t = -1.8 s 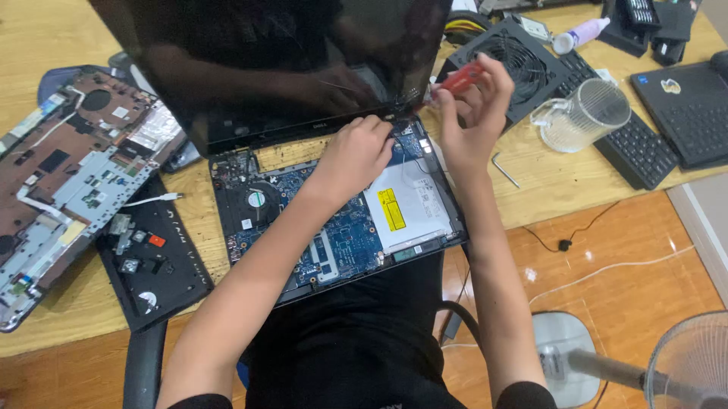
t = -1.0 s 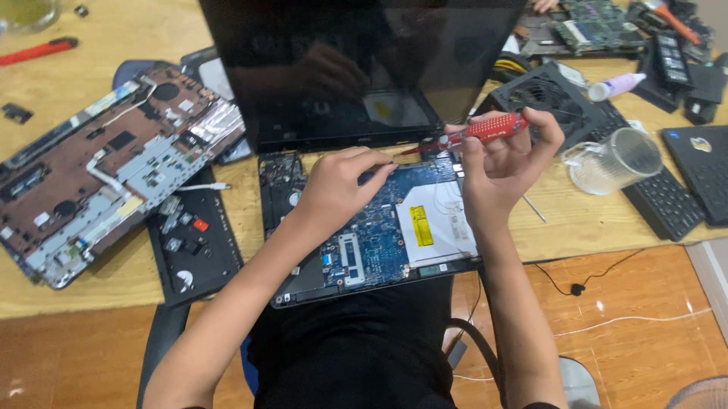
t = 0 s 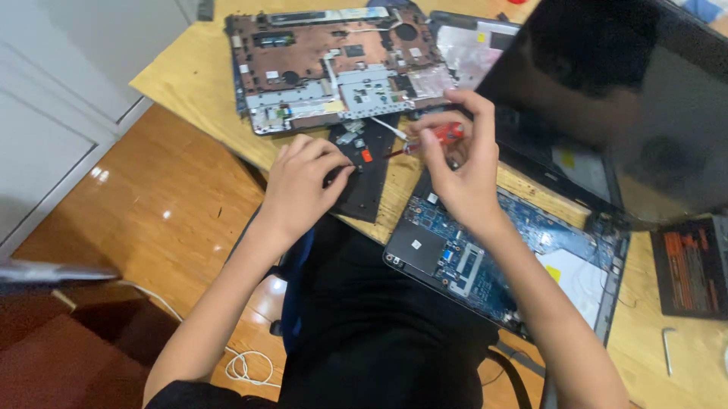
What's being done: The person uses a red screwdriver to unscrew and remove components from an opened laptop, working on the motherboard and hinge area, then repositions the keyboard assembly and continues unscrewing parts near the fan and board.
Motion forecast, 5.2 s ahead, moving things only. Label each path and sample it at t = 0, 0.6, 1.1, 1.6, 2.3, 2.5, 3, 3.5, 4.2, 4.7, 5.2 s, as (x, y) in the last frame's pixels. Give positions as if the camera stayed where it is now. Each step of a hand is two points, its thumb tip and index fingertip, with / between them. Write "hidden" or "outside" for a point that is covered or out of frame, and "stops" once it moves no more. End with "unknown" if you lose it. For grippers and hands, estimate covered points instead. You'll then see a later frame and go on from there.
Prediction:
red-handled screwdriver: (432, 139) (415, 146) (417, 145) (420, 143) (428, 149) (435, 152) (424, 155) (425, 156) (425, 151) (443, 147) (480, 159)
left hand: (350, 173)/(347, 166) (355, 164)/(356, 155) (359, 151)/(362, 150) (368, 153)/(364, 151) (367, 149)/(372, 136) (364, 149)/(371, 136) (365, 149)/(370, 137) (367, 148)/(372, 135) (374, 153)/(376, 134) (386, 153)/(388, 127) (417, 152)/(423, 137)
right hand: (425, 136)/(450, 95) (414, 141)/(422, 135) (422, 140)/(431, 135) (423, 136)/(433, 130) (437, 142)/(453, 135) (448, 146)/(462, 138) (433, 156)/(451, 152) (429, 159)/(448, 158) (422, 160)/(451, 132) (440, 156)/(469, 130) (475, 168)/(512, 144)

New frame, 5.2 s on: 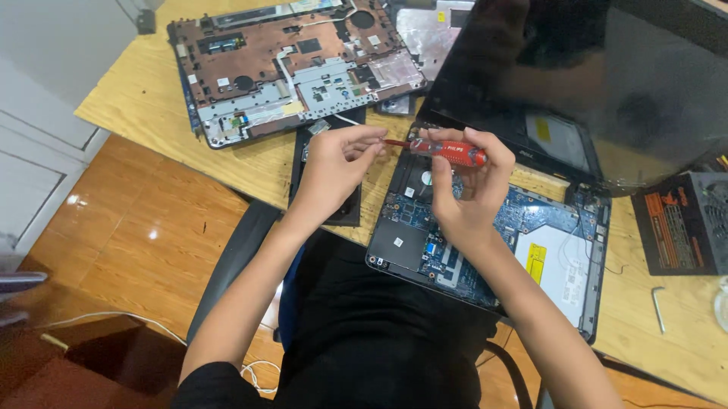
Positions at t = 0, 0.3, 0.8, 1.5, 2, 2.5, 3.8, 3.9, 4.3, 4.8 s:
red-handled screwdriver: (439, 150) (475, 154) (492, 160) (498, 160) (496, 156) (500, 141) (480, 132) (473, 129) (458, 120) (466, 114)
left hand: (379, 147)/(384, 131) (411, 143)/(417, 129) (433, 148)/(435, 138) (434, 151)/(435, 140) (434, 155)/(434, 146) (424, 175)/(423, 147) (432, 183)/(428, 146) (432, 183)/(428, 146) (430, 182)/(425, 147) (431, 179)/(431, 143)
right hand: (436, 158)/(468, 131) (470, 160)/(508, 137) (487, 165)/(525, 145) (493, 165)/(534, 138) (490, 163)/(535, 131) (496, 146)/(543, 128) (472, 139)/(511, 116) (475, 136)/(505, 115) (454, 128)/(474, 101) (457, 120)/(481, 90)

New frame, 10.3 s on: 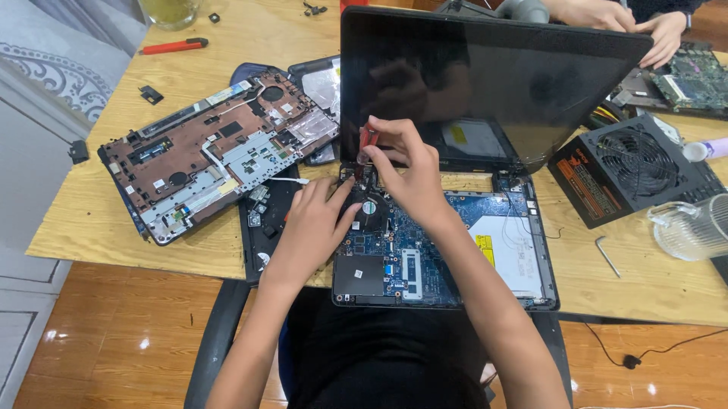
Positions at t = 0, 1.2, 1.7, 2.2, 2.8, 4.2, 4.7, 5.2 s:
right hand: (369, 149)/(372, 119) (358, 152)/(355, 126) (358, 147)/(359, 126) (357, 150)/(358, 131) (357, 152)/(364, 134) (370, 146)/(374, 127) (364, 153)/(369, 136) (364, 152)/(373, 140)

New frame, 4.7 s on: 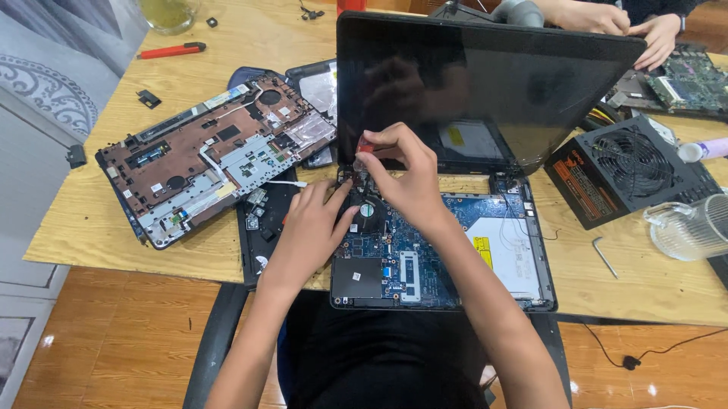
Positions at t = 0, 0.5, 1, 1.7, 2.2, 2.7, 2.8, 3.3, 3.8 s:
right hand: (361, 155)/(366, 138) (361, 154)/(370, 142) (360, 155)/(368, 138) (365, 153)/(366, 136) (361, 156)/(363, 140) (359, 153)/(364, 137) (359, 153)/(364, 137) (362, 152)/(368, 131) (360, 159)/(382, 129)

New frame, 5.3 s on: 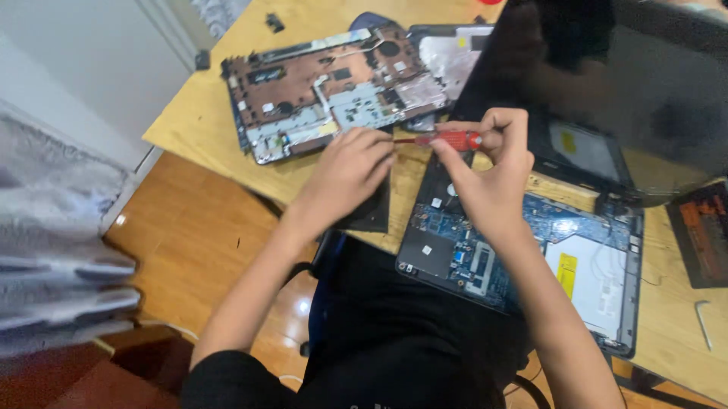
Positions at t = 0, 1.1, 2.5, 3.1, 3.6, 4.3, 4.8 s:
red-handled screwdriver: (444, 140) (407, 168) (402, 171) (374, 181) stops
left hand: (390, 163)/(391, 149) (338, 193)/(344, 182) (340, 194)/(337, 186) (317, 189)/(321, 175) stops
right hand: (439, 140)/(482, 126) (409, 161)/(435, 145) (406, 164)/(437, 156) (378, 180)/(400, 163) (371, 182)/(394, 165) (381, 179)/(405, 163) (376, 185)/(400, 168)

